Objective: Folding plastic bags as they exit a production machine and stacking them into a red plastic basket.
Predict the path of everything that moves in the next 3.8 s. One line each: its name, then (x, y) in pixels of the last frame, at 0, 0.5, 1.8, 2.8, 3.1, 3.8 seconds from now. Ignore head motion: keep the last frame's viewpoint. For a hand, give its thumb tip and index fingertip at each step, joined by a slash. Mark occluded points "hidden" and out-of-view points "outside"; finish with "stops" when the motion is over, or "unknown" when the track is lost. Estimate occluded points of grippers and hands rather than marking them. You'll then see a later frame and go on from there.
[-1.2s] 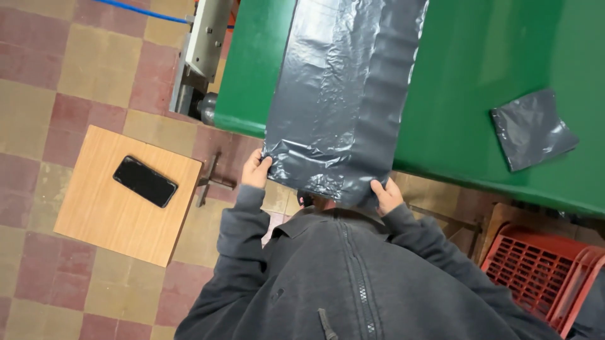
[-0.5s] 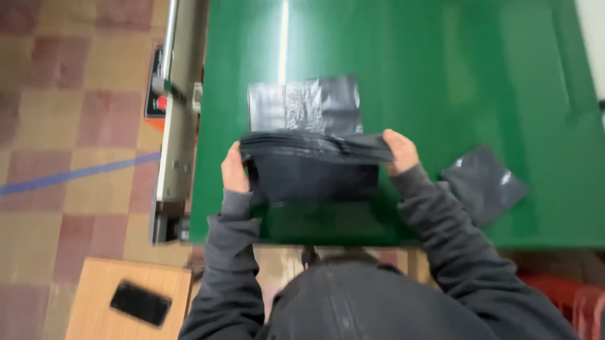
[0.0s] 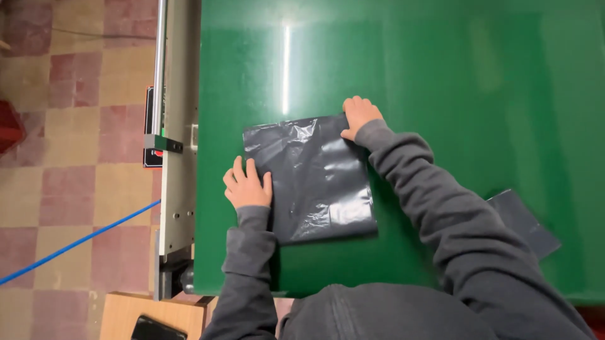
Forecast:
large dark gray plastic bag: (310, 179) (321, 195) (355, 214) (504, 229) (506, 242) outside
small folded gray plastic bag: (520, 225) (520, 225) (520, 225) (508, 231) (504, 234) hidden
left hand: (272, 175)/(255, 163) (248, 167)/(291, 167) (335, 202)/(322, 205) (503, 212)/(480, 198) (492, 214)/(477, 200) outside
right hand: (344, 137)/(348, 112) (349, 162)/(349, 149) (371, 226)/(372, 218) (528, 240)/(542, 246) (530, 254)/(592, 246) outside

